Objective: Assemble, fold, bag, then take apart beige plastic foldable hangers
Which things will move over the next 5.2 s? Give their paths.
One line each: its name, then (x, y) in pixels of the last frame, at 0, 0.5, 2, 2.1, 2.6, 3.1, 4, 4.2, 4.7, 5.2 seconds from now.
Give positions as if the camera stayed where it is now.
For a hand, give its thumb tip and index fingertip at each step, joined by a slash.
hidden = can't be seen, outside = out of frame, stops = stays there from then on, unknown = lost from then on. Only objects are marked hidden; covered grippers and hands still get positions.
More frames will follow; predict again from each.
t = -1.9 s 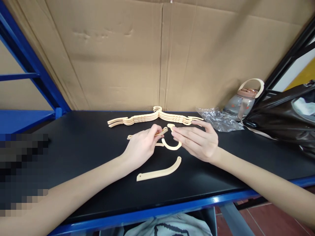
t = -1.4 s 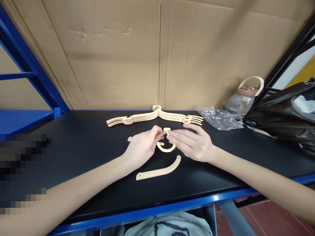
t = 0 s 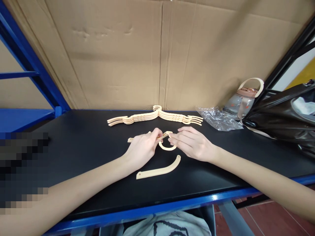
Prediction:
beige plastic hanger hook: (169, 148) (172, 141) (180, 123) (180, 123) (162, 99) (162, 102) (174, 115) (181, 121) (183, 126) (182, 127)
beige curved hanger arm: (159, 138) (158, 139) (158, 136) (159, 136) (150, 124) (148, 127) (151, 137) (152, 140) stops
beige curved hanger arm: (160, 171) (160, 171) (160, 171) (160, 171) (161, 169) (185, 134) (184, 136) (181, 136) (191, 129) (191, 131)
left hand: (157, 139)/(160, 139) (159, 139)/(160, 141) (159, 137)/(164, 129) (159, 136)/(166, 127) (150, 125)/(156, 114) (156, 126)/(156, 127) (165, 134)/(168, 137) (166, 139)/(169, 143) (168, 141)/(173, 145) (168, 143)/(167, 153)
right hand: (176, 142)/(169, 142) (178, 141)/(172, 142) (176, 131)/(173, 132) (177, 130)/(172, 131) (178, 168)/(173, 164) (186, 123)/(189, 127) (176, 138)/(177, 138) (177, 139)/(177, 139) (181, 138)/(178, 143) (180, 141)/(176, 145)

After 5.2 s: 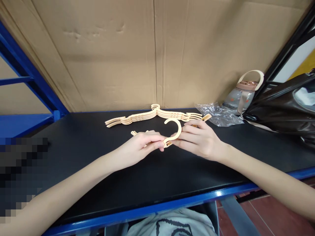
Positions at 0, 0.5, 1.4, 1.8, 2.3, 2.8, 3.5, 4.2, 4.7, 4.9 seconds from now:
beige plastic hanger hook: (179, 125) (174, 131) (182, 94) (189, 95) (176, 123) (169, 127) (187, 111) (212, 125) (232, 135) (231, 136)
beige curved hanger arm: (151, 142) (150, 144) (159, 130) (166, 118) (168, 151) (165, 154) (170, 140) (171, 141) (171, 148) (171, 148)
beige curved hanger arm: (188, 129) (185, 133) (190, 126) (194, 116) (188, 132) (193, 134) (201, 133) (222, 125) (214, 122) (215, 121)
beige notched hanger tip: (144, 142) (144, 142) (144, 142) (144, 142) (143, 143) (139, 138) (150, 127) (159, 144) stops
left hand: (165, 142)/(164, 153) (165, 145)/(167, 149) (161, 135)/(164, 123) (145, 122)/(144, 123) (150, 139)/(148, 133) (144, 140)/(147, 133) (150, 130)/(160, 123) (161, 144)/(166, 147) (161, 151)/(160, 155) (162, 151)/(161, 153)
right hand: (177, 140)/(173, 144) (174, 143)/(171, 145) (179, 124)/(179, 119) (185, 114)/(188, 113) (178, 132)/(187, 136) (168, 148)/(167, 140) (169, 146)/(167, 147) (170, 144)/(169, 146) (171, 149)/(171, 151) (171, 148)/(171, 151)

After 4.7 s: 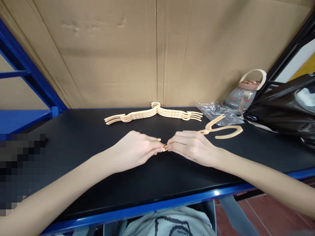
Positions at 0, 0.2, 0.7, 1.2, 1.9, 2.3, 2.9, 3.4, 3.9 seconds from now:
beige plastic hanger hook: (233, 134) (232, 135) (232, 130) (220, 114) (221, 115) (225, 116) (232, 120) (236, 120) (187, 60)
beige curved hanger arm: (171, 146) (171, 147) (172, 146) (173, 146) (171, 144) (169, 145) (170, 141) (178, 135) (161, 103)
beige curved hanger arm: (215, 121) (216, 120) (215, 121) (214, 128) (217, 131) (222, 130) (220, 133) (214, 134) (195, 99)
beige notched hanger tip: (158, 140) (158, 141) (157, 140) (155, 141) (159, 141) (158, 141) (161, 141) (161, 137) (132, 113)
left hand: (161, 149)/(160, 154) (162, 149)/(161, 151) (159, 149)/(160, 153) (156, 149)/(161, 151) (159, 146)/(161, 149) (163, 146)/(162, 151) (155, 142)/(161, 142) (162, 137)/(163, 136) (141, 113)/(141, 114)
right hand: (171, 147)/(170, 150) (171, 146)/(171, 150) (170, 147)/(171, 150) (171, 148)/(171, 151) (169, 147)/(171, 150) (168, 147)/(171, 150) (169, 142)/(171, 146) (172, 138)/(169, 136) (165, 150)/(154, 140)

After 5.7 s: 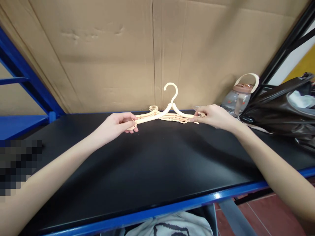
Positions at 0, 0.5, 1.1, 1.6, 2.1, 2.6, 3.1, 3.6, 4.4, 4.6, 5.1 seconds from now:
beige plastic hanger hook: (175, 88) (152, 96) (134, 112) (113, 129) (109, 133) (110, 137) (109, 138) (110, 137) (116, 133) (118, 130) (158, 74)
beige curved hanger arm: (154, 117) (137, 129) (108, 149) (99, 157) (97, 155) (99, 156) (97, 157) (96, 158) (103, 150) (104, 149) (138, 110)
beige curved hanger arm: (184, 115) (171, 129) (165, 147) (157, 139) (157, 136) (157, 138) (156, 140) (156, 140) (154, 141) (154, 141) (171, 110)
beige notched hanger tip: (131, 127) (95, 140) (70, 152) (59, 166) (55, 164) (53, 164) (49, 165) (48, 166) (64, 152) (65, 152) (93, 121)
beige notched hanger tip: (201, 114) (188, 128) (173, 146) (176, 125) (172, 130) (170, 133) (170, 136) (169, 137) (178, 142) (178, 141) (197, 115)
left hand: (138, 123)/(137, 125) (147, 134)/(161, 123) (162, 146)/(163, 148) (156, 141)/(164, 137) (154, 139)/(160, 135) (153, 141)/(160, 138) (153, 143)/(161, 140) (152, 144)/(161, 142) (150, 147)/(171, 141) (153, 147)/(170, 142) (138, 119)/(141, 100)
right hand: (189, 119)/(196, 120) (175, 133)/(183, 132) (165, 147)/(173, 147) (182, 129)/(170, 119) (176, 134)/(169, 133) (177, 137)/(168, 131) (181, 140)/(168, 133) (182, 139)/(167, 134) (170, 144)/(166, 138) (169, 146)/(166, 139) (187, 115)/(192, 123)

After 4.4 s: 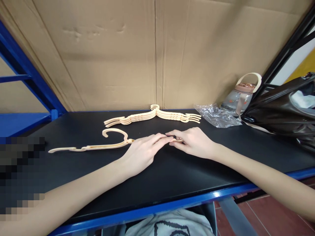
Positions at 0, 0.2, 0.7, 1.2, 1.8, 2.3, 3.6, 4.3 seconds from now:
beige plastic hanger hook: (118, 130) (120, 128) (160, 72) (167, 93) (162, 97) (161, 96) (158, 104) (158, 105)
beige curved hanger arm: (106, 147) (106, 146) (140, 108) (147, 105) (144, 107) (144, 110) (142, 113) (141, 114)
beige curved hanger arm: (155, 139) (155, 139) (173, 108) (180, 108) (175, 108) (174, 110) (173, 113) (173, 114)
beige notched hanger tip: (67, 149) (70, 148) hidden (124, 107) (122, 111) (122, 113) (120, 117) (117, 118)
beige notched hanger tip: (179, 140) (179, 140) (199, 114) (201, 112) (199, 111) (197, 113) (194, 116) (195, 116)
left hand: (152, 145)/(172, 139) (155, 145)/(171, 140) (141, 118)/(143, 98) (128, 112)/(124, 110) (127, 113)/(124, 113) (128, 116)/(123, 116) (128, 124)/(122, 120) (129, 124)/(122, 119)
right hand: (172, 143)/(168, 137) (171, 144)/(167, 137) (188, 114)/(193, 122) (190, 118)/(192, 113) (189, 113)/(191, 110) (188, 115)/(190, 113) (186, 120)/(186, 114) (186, 122)/(187, 116)

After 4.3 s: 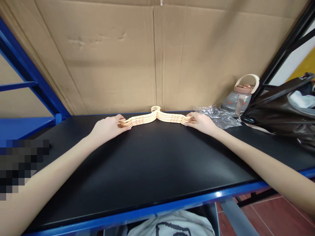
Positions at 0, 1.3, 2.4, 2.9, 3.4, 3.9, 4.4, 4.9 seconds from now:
beige plastic hanger hook: (158, 108) (158, 108) (158, 108) (158, 99) (172, 95) (190, 81) (174, 92) (163, 99)
beige curved hanger arm: (143, 117) (143, 117) (143, 117) (142, 114) (149, 116) (161, 103) (147, 119) (149, 131)
beige curved hanger arm: (172, 115) (172, 115) (172, 115) (173, 113) (181, 118) (189, 110) (185, 121) (176, 130)
beige notched hanger tip: (123, 121) (123, 121) (123, 121) (115, 117) (114, 122) (132, 99) (114, 104) hidden
beige notched hanger tip: (192, 119) (192, 119) (192, 119) (193, 115) (218, 126) (225, 129) (221, 132) (219, 132)
left hand: (130, 127)/(123, 122) (157, 146)/(155, 133) (134, 121)/(132, 116) (132, 117)/(132, 119) (138, 119)/(137, 120) (140, 116)/(142, 121) (133, 108)/(130, 111) (154, 134)/(148, 137)
right hand: (186, 123)/(186, 118) (168, 152)/(164, 136) (185, 117)/(183, 111) (187, 113)/(187, 117) (183, 119)/(183, 116) (188, 112)/(189, 113) (180, 122)/(181, 124) (174, 133)/(173, 131)

